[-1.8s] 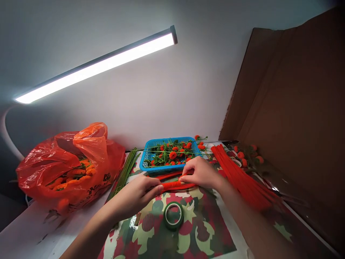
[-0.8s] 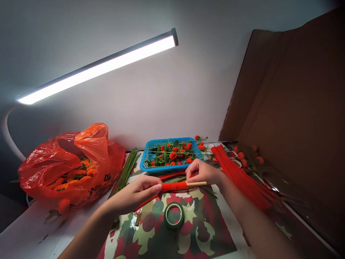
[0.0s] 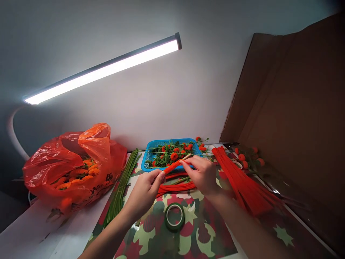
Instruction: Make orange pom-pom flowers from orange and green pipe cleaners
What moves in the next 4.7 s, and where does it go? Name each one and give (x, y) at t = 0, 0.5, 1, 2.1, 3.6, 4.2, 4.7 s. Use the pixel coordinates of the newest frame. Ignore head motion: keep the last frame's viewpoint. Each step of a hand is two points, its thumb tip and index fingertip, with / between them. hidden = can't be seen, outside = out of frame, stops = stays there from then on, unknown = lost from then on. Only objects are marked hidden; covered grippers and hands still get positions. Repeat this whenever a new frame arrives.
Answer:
coiled orange pipe cleaner: (172, 167) (175, 177) (174, 178) (177, 184) (177, 185) (174, 166) (177, 169)
wooden stick: (177, 163) (182, 174) (180, 176) (183, 183) (184, 184) (179, 163) (182, 167)
left hand: (165, 172)/(160, 186) (164, 179)/(156, 193) (168, 181)/(159, 194) (171, 185)/(159, 198) (167, 185)/(158, 200) (166, 171)/(163, 185) (164, 173)/(161, 189)
right hand: (183, 161)/(182, 165) (184, 176)/(190, 180) (183, 171)/(188, 172) (188, 180)/(190, 179) (190, 181)/(191, 182) (186, 158)/(185, 163) (193, 164)/(193, 169)

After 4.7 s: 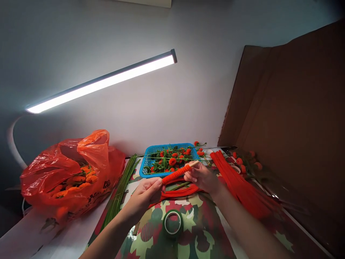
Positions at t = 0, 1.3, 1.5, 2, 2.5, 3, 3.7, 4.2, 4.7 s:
coiled orange pipe cleaner: (175, 175) (175, 171) (177, 171) (181, 174) (189, 193) (192, 203) (189, 202) (189, 205) (187, 207)
wooden stick: (180, 173) (178, 168) (180, 168) (183, 171) (192, 189) (193, 199) (190, 198) stops
left hand: (162, 179)/(159, 195) (164, 178)/(164, 193) (166, 182)/(166, 195) (169, 186)/(169, 200) (178, 204)/(174, 219) (193, 213)/(198, 215) (190, 209)/(190, 214) (190, 209)/(191, 214) (189, 208)/(188, 216)
right hand: (190, 169)/(191, 174) (188, 162)/(188, 164) (190, 161)/(192, 164) (193, 163)/(194, 169) (206, 182)/(200, 179) (197, 201)/(196, 194) (187, 194)/(194, 197) (188, 203)/(193, 204) (186, 209)/(190, 207)

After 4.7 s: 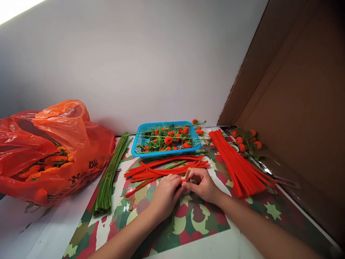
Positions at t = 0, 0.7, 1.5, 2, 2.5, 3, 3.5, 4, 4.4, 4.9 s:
coiled orange pipe cleaner: (183, 184) (184, 184) (185, 171) (178, 165) (178, 174) (176, 179) (177, 188) (177, 189) (177, 187) (186, 159)
wooden stick: (186, 177) (188, 174) (197, 169) (191, 166) (189, 177) (187, 179) (183, 188) (181, 190) (183, 187) (194, 164)
left hand: (185, 185)/(184, 191) (186, 185)/(185, 189) (177, 178)/(178, 172) (162, 166)/(163, 165) (162, 173)/(161, 173) (161, 178)/(157, 186) (170, 188)/(165, 198) (174, 190)/(170, 200) (171, 189)/(164, 198) (172, 200)/(167, 198)
right hand: (182, 186)/(186, 185) (183, 183)/(187, 182) (194, 172)/(195, 170) (199, 167)/(195, 164) (193, 172)/(200, 183) (189, 178)/(188, 187) (185, 189)/(188, 193) (184, 190)/(186, 195) (185, 187)/(188, 192) (196, 164)/(194, 172)

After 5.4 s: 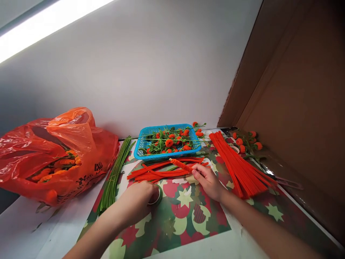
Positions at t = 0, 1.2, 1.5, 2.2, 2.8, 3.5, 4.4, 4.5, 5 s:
coiled orange pipe cleaner: (182, 165) (174, 188) (175, 191) (176, 180) (179, 194) (184, 193) (183, 191) stops
wooden stick: (190, 170) (183, 190) (183, 193) (185, 189) (184, 207) (190, 214) (190, 209) stops
left hand: (143, 206)/(149, 208) (163, 187)/(163, 188) (166, 189)/(166, 194) (171, 175)/(172, 174) (181, 186)/(176, 193) (176, 183)/(188, 185) (182, 187)/(188, 182) (184, 190)/(191, 183) (182, 191)/(188, 192)
right hand: (192, 169)/(192, 177) (185, 190)/(187, 198) (184, 195)/(186, 201) (185, 186)/(183, 196) (183, 202)/(175, 204) (187, 207)/(181, 206) (186, 198)/(180, 202) stops

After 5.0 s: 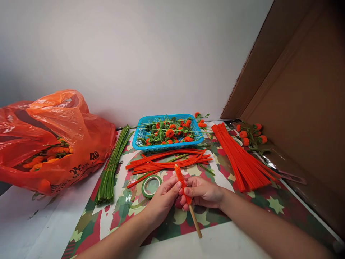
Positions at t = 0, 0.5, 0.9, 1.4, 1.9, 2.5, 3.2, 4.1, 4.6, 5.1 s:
left hand: (184, 183)/(189, 184) (184, 182)/(189, 187) (185, 182)/(188, 188) (184, 186)/(188, 187) (184, 187)/(188, 188) (184, 187)/(188, 188) (186, 188)/(189, 193) (186, 184)/(186, 193) (183, 188)/(188, 189) (184, 189)/(187, 189)

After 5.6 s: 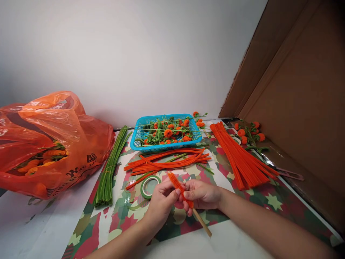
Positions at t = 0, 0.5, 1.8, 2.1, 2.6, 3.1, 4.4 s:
coiled orange pipe cleaner: (180, 189) (181, 188) (176, 184) (174, 186) (158, 176) (146, 178) (54, 149)
wooden stick: (190, 204) (191, 202) (182, 195) (179, 196) (172, 198) (177, 212) hidden
left hand: (184, 188)/(187, 191) (176, 181)/(184, 179) (171, 171)/(176, 172) (167, 169)/(172, 171) (152, 162)/(166, 175) (143, 163)/(151, 182) (39, 134)/(49, 145)
right hand: (185, 194)/(180, 201) (186, 193)/(180, 198) (182, 193)/(176, 203) (182, 199)/(174, 209) (177, 206)/(173, 212) (175, 209)/(172, 213) (145, 175)/(147, 176)

